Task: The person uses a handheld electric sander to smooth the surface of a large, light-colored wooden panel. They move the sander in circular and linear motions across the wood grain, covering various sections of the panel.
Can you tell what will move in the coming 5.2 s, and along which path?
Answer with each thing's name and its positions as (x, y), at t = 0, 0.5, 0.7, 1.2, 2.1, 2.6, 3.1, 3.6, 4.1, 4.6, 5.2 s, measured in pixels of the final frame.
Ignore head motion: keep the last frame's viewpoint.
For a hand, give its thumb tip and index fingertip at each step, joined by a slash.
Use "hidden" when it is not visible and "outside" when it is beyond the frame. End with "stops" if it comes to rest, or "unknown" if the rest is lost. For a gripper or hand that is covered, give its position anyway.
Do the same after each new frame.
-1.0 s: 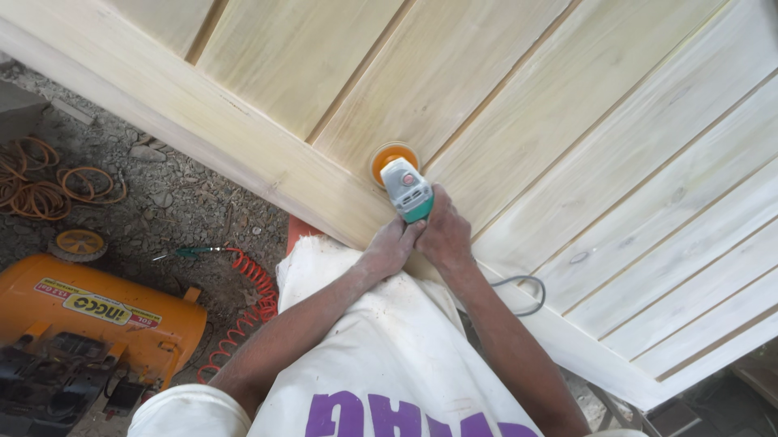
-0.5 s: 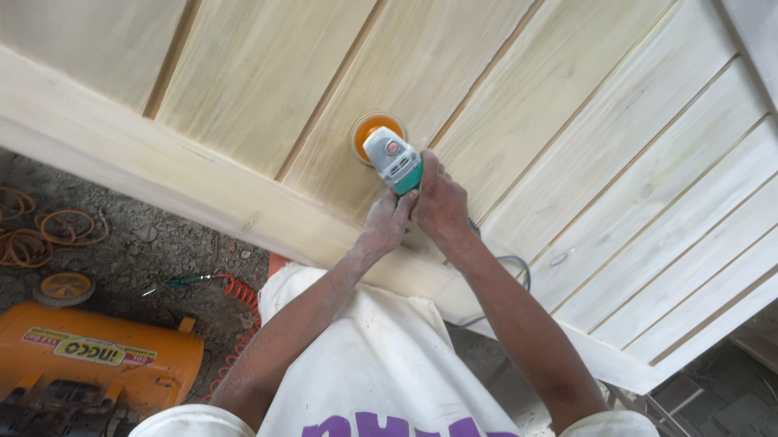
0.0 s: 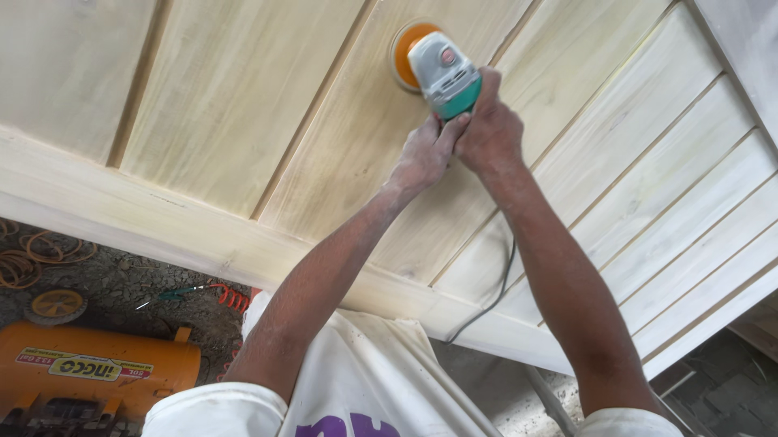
green and silver electric sander: (452, 87) outside outside (382, 174) (448, 126) (420, 150) (411, 119) (442, 107) (472, 96) (377, 203) (355, 253)
left hand: (464, 115)/(452, 122) outside/(525, 29) outside (399, 199)/(399, 182) (465, 152)/(449, 144) (443, 164)/(439, 157) (424, 141)/(423, 139) (455, 138)/(445, 140) (486, 122)/(462, 123) (391, 228)/(392, 229) (370, 271)/(375, 265)
right hand: (451, 113)/(481, 75) (528, 14)/outside outside (391, 200)/(412, 162) (448, 150)/(474, 120) (433, 163)/(455, 130) (419, 145)/(443, 109) (440, 137)/(467, 104) (456, 123)/(498, 96) (389, 223)/(408, 190) (377, 279)/(385, 242)

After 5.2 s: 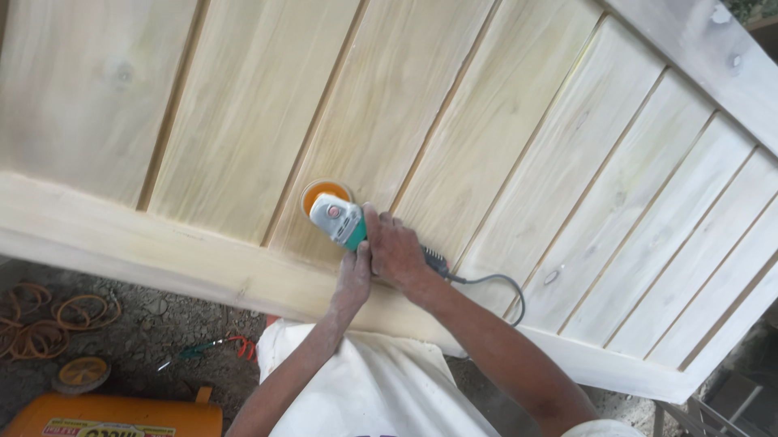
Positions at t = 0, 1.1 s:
green and silver electric sander: (349, 226) outside
left hand: (366, 242)/(374, 243) outside
right hand: (371, 244)/(371, 206) outside

